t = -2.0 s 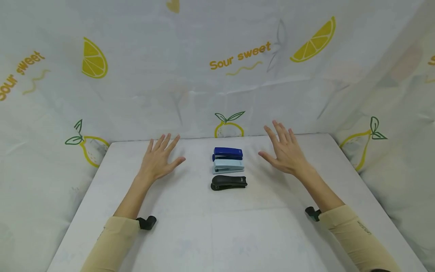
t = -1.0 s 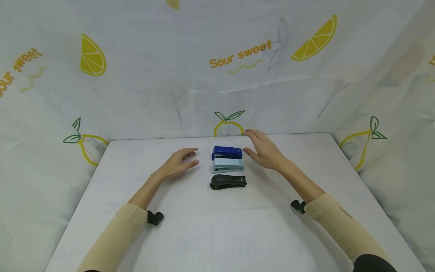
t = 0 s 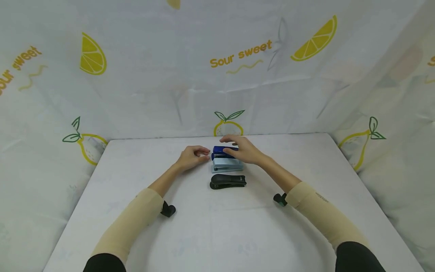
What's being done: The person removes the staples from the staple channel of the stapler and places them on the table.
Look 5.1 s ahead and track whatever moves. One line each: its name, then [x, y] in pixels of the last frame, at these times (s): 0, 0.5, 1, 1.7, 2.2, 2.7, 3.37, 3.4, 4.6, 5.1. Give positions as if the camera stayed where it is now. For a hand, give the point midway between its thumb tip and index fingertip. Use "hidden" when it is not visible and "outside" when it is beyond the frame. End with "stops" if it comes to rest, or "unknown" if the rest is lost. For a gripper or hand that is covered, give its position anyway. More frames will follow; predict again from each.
dark blue stapler: [224, 153] [221, 153] [221, 153] [220, 153] [221, 153] [221, 153] [228, 154] [228, 154] [231, 154] [233, 154]
right hand: [227, 146] [222, 148] [221, 149] [220, 150] [219, 150] [219, 149] [226, 144] [226, 144] [242, 138] [258, 138]

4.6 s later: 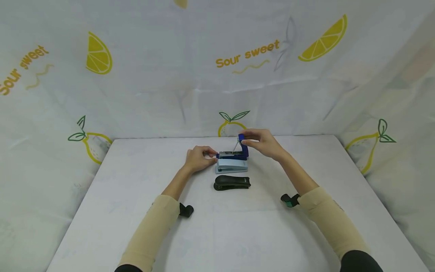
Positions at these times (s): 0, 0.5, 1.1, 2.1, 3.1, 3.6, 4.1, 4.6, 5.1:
right hand: [247, 139] [264, 139] [275, 143] [271, 139] [245, 146] [236, 151] [233, 153] stops

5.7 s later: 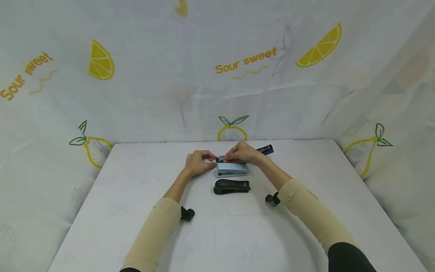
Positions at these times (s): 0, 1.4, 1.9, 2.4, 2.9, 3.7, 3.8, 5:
strip of staples: hidden hidden hidden [221, 157] [226, 150] [257, 138] [262, 138] [279, 153]
right hand: [230, 158] [232, 158] [232, 158] [228, 158] [233, 150] [266, 140] [271, 141] [288, 154]

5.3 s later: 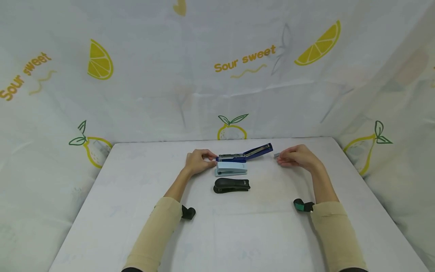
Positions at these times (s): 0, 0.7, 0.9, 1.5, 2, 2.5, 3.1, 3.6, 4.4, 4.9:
left hand: [221, 161] [221, 160] [221, 161] [221, 160] [221, 160] [221, 160] [221, 160] [221, 160] [220, 168] [221, 172]
right hand: [286, 156] [288, 154] [289, 145] [264, 142] [259, 145] [255, 147] [248, 150] [241, 154] [230, 160] [223, 166]

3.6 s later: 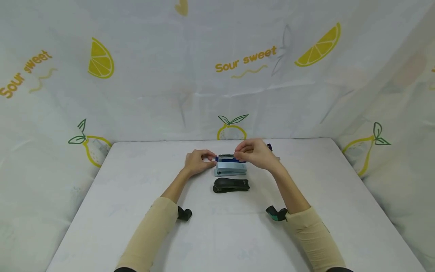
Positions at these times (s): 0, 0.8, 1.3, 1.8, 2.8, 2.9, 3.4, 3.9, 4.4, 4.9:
left hand: [221, 160] [220, 168] [221, 172] stops
right hand: [241, 154] [230, 160] [223, 166] [221, 168] [228, 162] [230, 161] [239, 157] [253, 154] [269, 155] [275, 158]

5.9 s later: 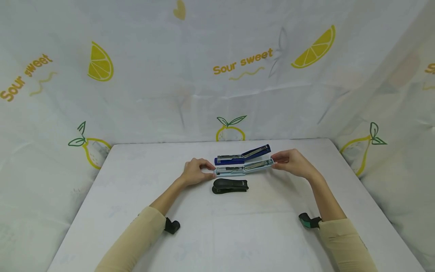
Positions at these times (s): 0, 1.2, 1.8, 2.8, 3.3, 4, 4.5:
right hand: [277, 164] [265, 159] [255, 161] [233, 168] [229, 171] [232, 172] [233, 172]

